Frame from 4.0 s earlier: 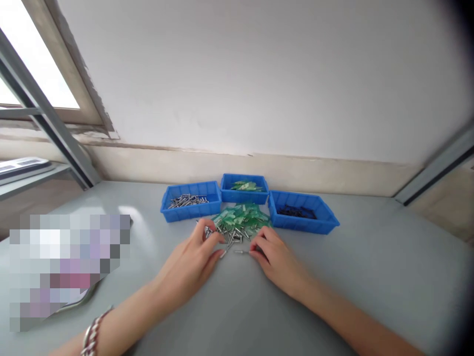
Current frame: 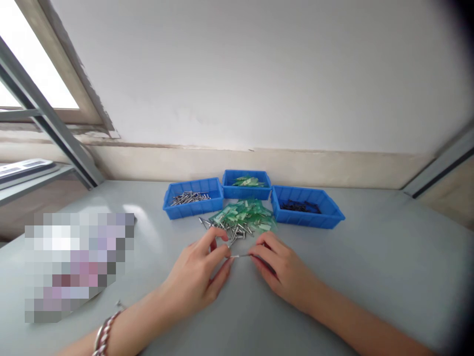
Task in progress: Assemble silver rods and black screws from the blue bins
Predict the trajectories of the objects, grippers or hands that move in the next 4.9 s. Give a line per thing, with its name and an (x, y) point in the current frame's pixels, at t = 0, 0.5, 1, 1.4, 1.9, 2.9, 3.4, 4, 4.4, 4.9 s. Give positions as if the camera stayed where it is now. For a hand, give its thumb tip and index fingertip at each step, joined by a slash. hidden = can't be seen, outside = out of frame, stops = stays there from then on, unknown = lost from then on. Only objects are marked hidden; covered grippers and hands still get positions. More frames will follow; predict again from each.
silver rod: (233, 257) (234, 258) (235, 258) (234, 255) (236, 257) (236, 261) (236, 261) (234, 256) (190, 203) (184, 201)
left hand: (227, 259)/(228, 264) (228, 260)/(227, 268) (229, 260)/(227, 269) (230, 255)/(228, 267) (231, 257)/(232, 262) (229, 261)/(231, 268) (227, 261)/(229, 269) (229, 257)/(230, 261) (192, 209)/(189, 210) (184, 205)/(182, 204)

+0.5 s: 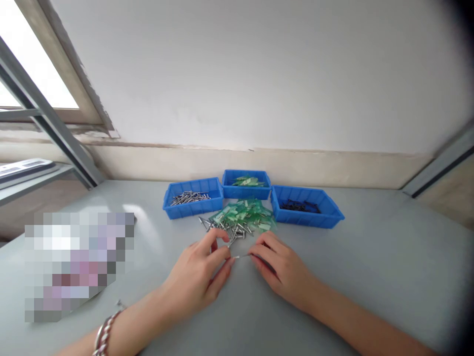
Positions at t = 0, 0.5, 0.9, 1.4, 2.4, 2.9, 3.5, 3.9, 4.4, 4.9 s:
silver rod: (234, 258) (235, 258) (234, 255) (236, 257) (236, 261) (236, 261) (234, 256) (190, 203) (184, 201) hidden
left hand: (228, 260)/(227, 268) (229, 260)/(227, 269) (230, 254)/(228, 266) (231, 256)/(232, 262) (228, 260)/(231, 268) (227, 260)/(229, 269) (228, 257)/(230, 260) (192, 209)/(188, 210) (184, 205)/(182, 204) (227, 256)/(233, 254)
right hand: (256, 256)/(248, 261) (255, 256)/(247, 261) (255, 258)/(248, 263) (255, 262)/(248, 265) (256, 262)/(248, 266) (255, 262)/(248, 266) (256, 257)/(248, 256) (258, 256)/(248, 253) stops

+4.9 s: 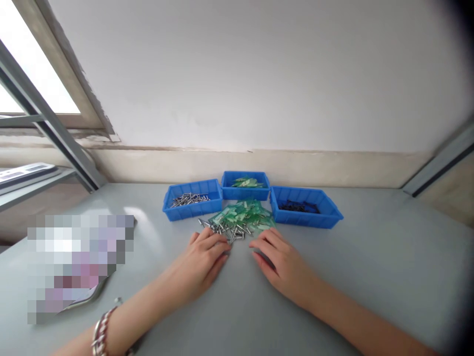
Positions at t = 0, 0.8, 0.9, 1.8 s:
silver rod: (227, 250) (232, 260) stops
left hand: (227, 257)/(233, 255) (223, 261)/(236, 252) (226, 264)/(240, 255) (228, 264)/(231, 264)
right hand: (257, 252)/(248, 252) (254, 260)/(246, 256) (253, 264)/(246, 261) (254, 259)/(248, 264)

